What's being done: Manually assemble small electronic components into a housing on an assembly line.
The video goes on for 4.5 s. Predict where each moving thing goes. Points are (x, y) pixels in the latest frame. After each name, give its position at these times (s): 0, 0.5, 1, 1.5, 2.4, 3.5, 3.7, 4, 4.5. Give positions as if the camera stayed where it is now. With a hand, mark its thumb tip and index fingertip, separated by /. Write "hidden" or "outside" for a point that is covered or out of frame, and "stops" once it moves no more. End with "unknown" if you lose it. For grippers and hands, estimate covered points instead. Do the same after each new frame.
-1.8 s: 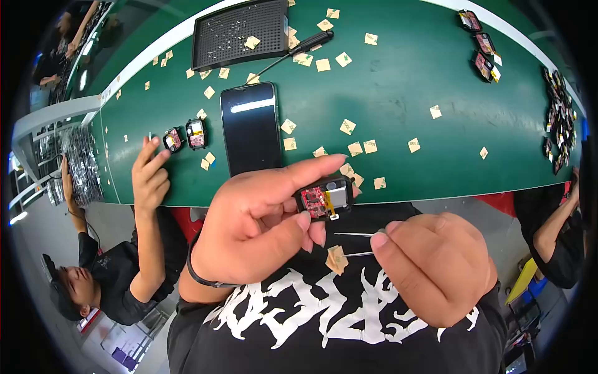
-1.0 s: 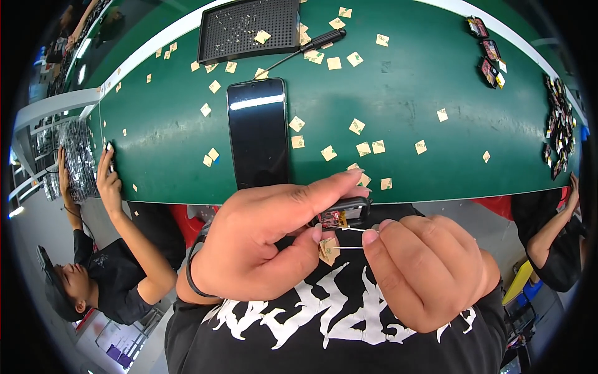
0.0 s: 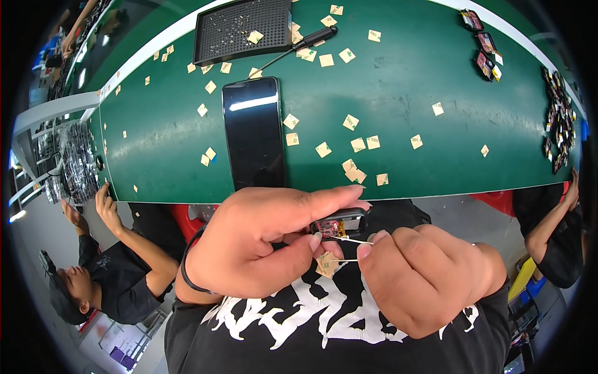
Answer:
black watch housing with red circuit board: (338, 223) (348, 217) (351, 217) (348, 216) (330, 192) (354, 221) (354, 223) (336, 209) (282, 167)
metal tweezers with stuck paper backings: (357, 251) (368, 241) (374, 239) (367, 231) (371, 238) (357, 238) (357, 237) (363, 235) (446, 164)
left hand: (294, 234)/(346, 191) (305, 233)/(351, 187) (311, 237)/(361, 185) (315, 229)/(359, 185) (316, 207)/(336, 161) (301, 234)/(351, 192) (297, 236)/(351, 196) (298, 227)/(341, 177) (276, 179)/(284, 144)
right hand: (377, 256)/(385, 246) (391, 247)/(395, 239) (398, 248)/(401, 231) (394, 252)/(383, 224) (377, 246)/(378, 235) (384, 247)/(382, 227) (384, 250)/(379, 230) (391, 245)/(383, 225) (434, 164)/(444, 157)

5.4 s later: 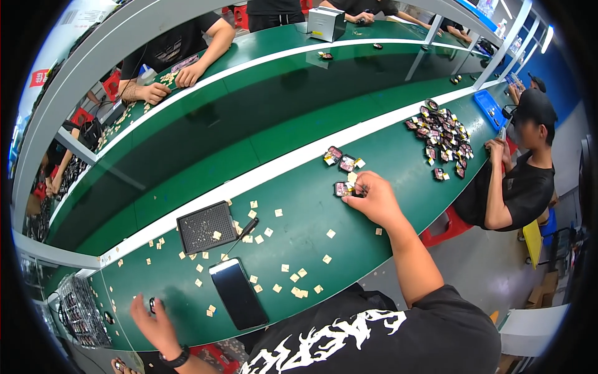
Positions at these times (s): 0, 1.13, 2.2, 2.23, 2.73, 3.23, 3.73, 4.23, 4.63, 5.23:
black watch housing with red circuit board: (344, 190) (284, 261) (278, 267) (278, 266) (278, 271) (279, 274) (286, 280) (291, 277) (293, 276) (296, 284)
metal tweezers with stuck paper backings: hidden (325, 270) (316, 270) (315, 270) (312, 271) (320, 261) (316, 257) (324, 262) (323, 262) (327, 259)
left hand: (153, 303)/(139, 295) (286, 270)/(277, 246) (286, 274)/(277, 254) (285, 275)/(277, 255) (287, 279)/(281, 263) (289, 275)/(283, 259) (296, 279)/(292, 270) (298, 280)/(295, 270) (304, 282)/(301, 269) (305, 290)/(303, 276)
right hand: (346, 200)/(359, 192) (324, 265)/(321, 269) (315, 276)/(330, 265) (314, 276)/(329, 266) (308, 276)/(330, 267) (318, 268)/(330, 259) (306, 271)/(303, 263) (312, 276)/(313, 272) (312, 275)/(311, 269) (308, 275)/(312, 266)

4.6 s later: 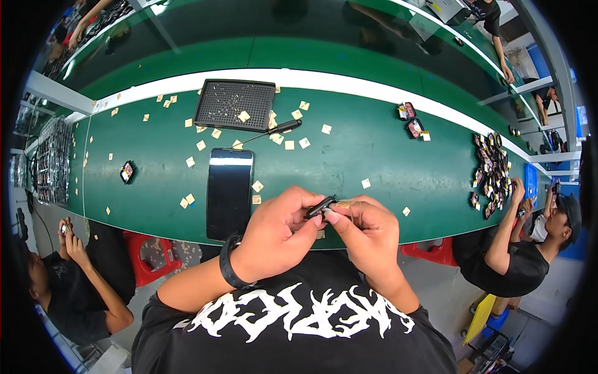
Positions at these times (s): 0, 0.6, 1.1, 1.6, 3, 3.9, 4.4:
black watch housing with red circuit board: (320, 208) (316, 219) (296, 220) (265, 224) (199, 214) (139, 179) (136, 182)
metal tweezers with stuck paper backings: (349, 209) (354, 208) (337, 211) (340, 226) (365, 178) hidden hidden
left hand: (314, 221)/(321, 204) (311, 230)/(318, 213) (298, 226)/(303, 211) (261, 240)/(282, 206) (206, 226)/(221, 200) (128, 178)/(122, 173) (235, 187)/(230, 169)
right hand: (329, 217)/(330, 210) (325, 215)/(333, 208) (320, 219)/(316, 217) (338, 225)/(323, 229) (365, 180)/(366, 179) (408, 141)/(424, 131) (397, 138)/(409, 126)

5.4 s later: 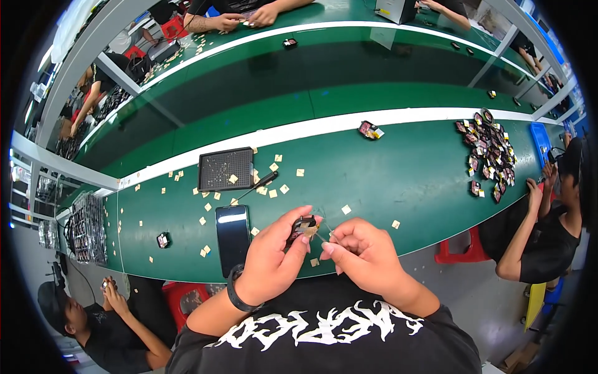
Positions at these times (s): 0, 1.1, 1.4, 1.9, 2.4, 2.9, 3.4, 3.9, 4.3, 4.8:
black watch housing with red circuit board: (303, 227) (296, 237) (298, 239) (302, 239) (306, 239) (301, 242) (297, 249) (241, 240) (164, 245) (154, 239)
black watch housing with red circuit board: (369, 130) (369, 130) (369, 130) (369, 130) (369, 130) (369, 130) (369, 130) (369, 130) (369, 130) (306, 200)
metal tweezers with stuck paper backings: (330, 240) (332, 246) (327, 257) (345, 248) (337, 238) (335, 233) (332, 240) (328, 235) stops
left hand: (304, 238)/(308, 210) (298, 244)/(311, 223) (299, 246)/(312, 224) (302, 246)/(313, 227) (303, 253)/(317, 223) (304, 253)/(310, 230) (287, 262)/(305, 236) (238, 247)/(237, 235) (160, 247)/(159, 245) (233, 244)/(229, 211)
right hand: (328, 245)/(331, 241) (319, 262)/(325, 236) (320, 253)/(315, 238) (320, 248)/(320, 240) (314, 245)/(317, 244) (310, 242)/(316, 242) (306, 244)/(308, 242) (317, 241)/(315, 228) (368, 149)/(390, 125) (317, 211)/(321, 183)

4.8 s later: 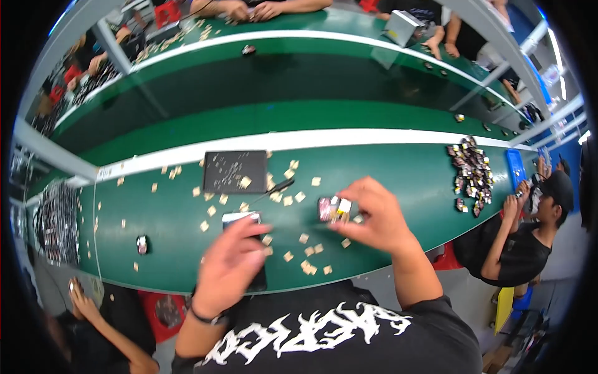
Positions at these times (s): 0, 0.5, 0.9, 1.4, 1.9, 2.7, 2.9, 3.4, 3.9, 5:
black watch housing with red circuit board: (331, 209) (304, 246) (305, 246) (302, 239) (304, 244) (305, 253) (300, 251) (303, 253) stops
metal tweezers with stuck paper backings: (344, 244) (345, 245) (333, 250) (328, 263) (327, 263) (329, 266) (330, 270) (331, 268) (329, 268) (314, 299)
left hand: (253, 254)/(246, 218) (305, 257)/(308, 228) (309, 249)/(307, 230) (298, 248)/(293, 228) (293, 256)/(293, 240) (296, 257)/(305, 237) (295, 252)/(305, 238) (296, 259)/(303, 243) (295, 259)/(307, 245) (295, 252)/(307, 245)
right hand: (336, 220)/(342, 193) (324, 252)/(322, 241) (326, 253)/(318, 238) (318, 262)/(324, 256) (314, 260)/(329, 256) (319, 267)/(331, 261) (323, 272)/(333, 265) (318, 265)/(331, 260) (317, 269)/(330, 264) (308, 283)/(305, 280)

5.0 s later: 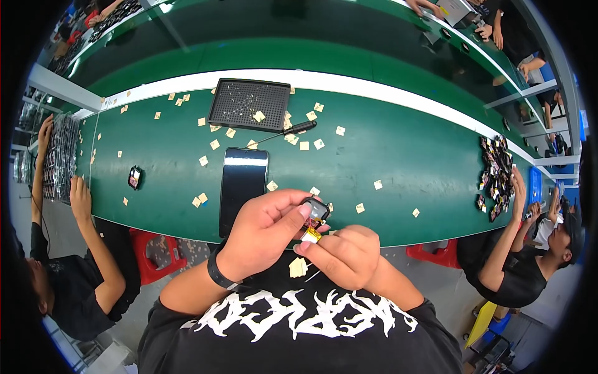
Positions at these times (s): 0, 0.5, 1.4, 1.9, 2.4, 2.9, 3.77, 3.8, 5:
black watch housing with red circuit board: (314, 212) (309, 214) (313, 210) (310, 211) (310, 214) (313, 213) (283, 213) (281, 213) (172, 206)
metal tweezers with stuck paper backings: (313, 268) (323, 274) (332, 264) (355, 225) (354, 219) (350, 221) (352, 192) (354, 191) (332, 191)
left hand: (302, 208)/(317, 202) (298, 210)/(313, 201) (303, 222)/(315, 196) (307, 224)/(315, 197) (307, 222)/(318, 203) (310, 224)/(322, 199) (277, 224)/(292, 195) (274, 224)/(289, 194) (164, 234)/(167, 182)
right hand: (309, 247)/(308, 243) (311, 246)/(317, 242) (312, 238)/(323, 235) (327, 225)/(331, 213) (325, 221)/(324, 214) (319, 224)/(319, 216) (337, 207)/(329, 199) (338, 207)/(330, 199) (333, 189)/(321, 186)

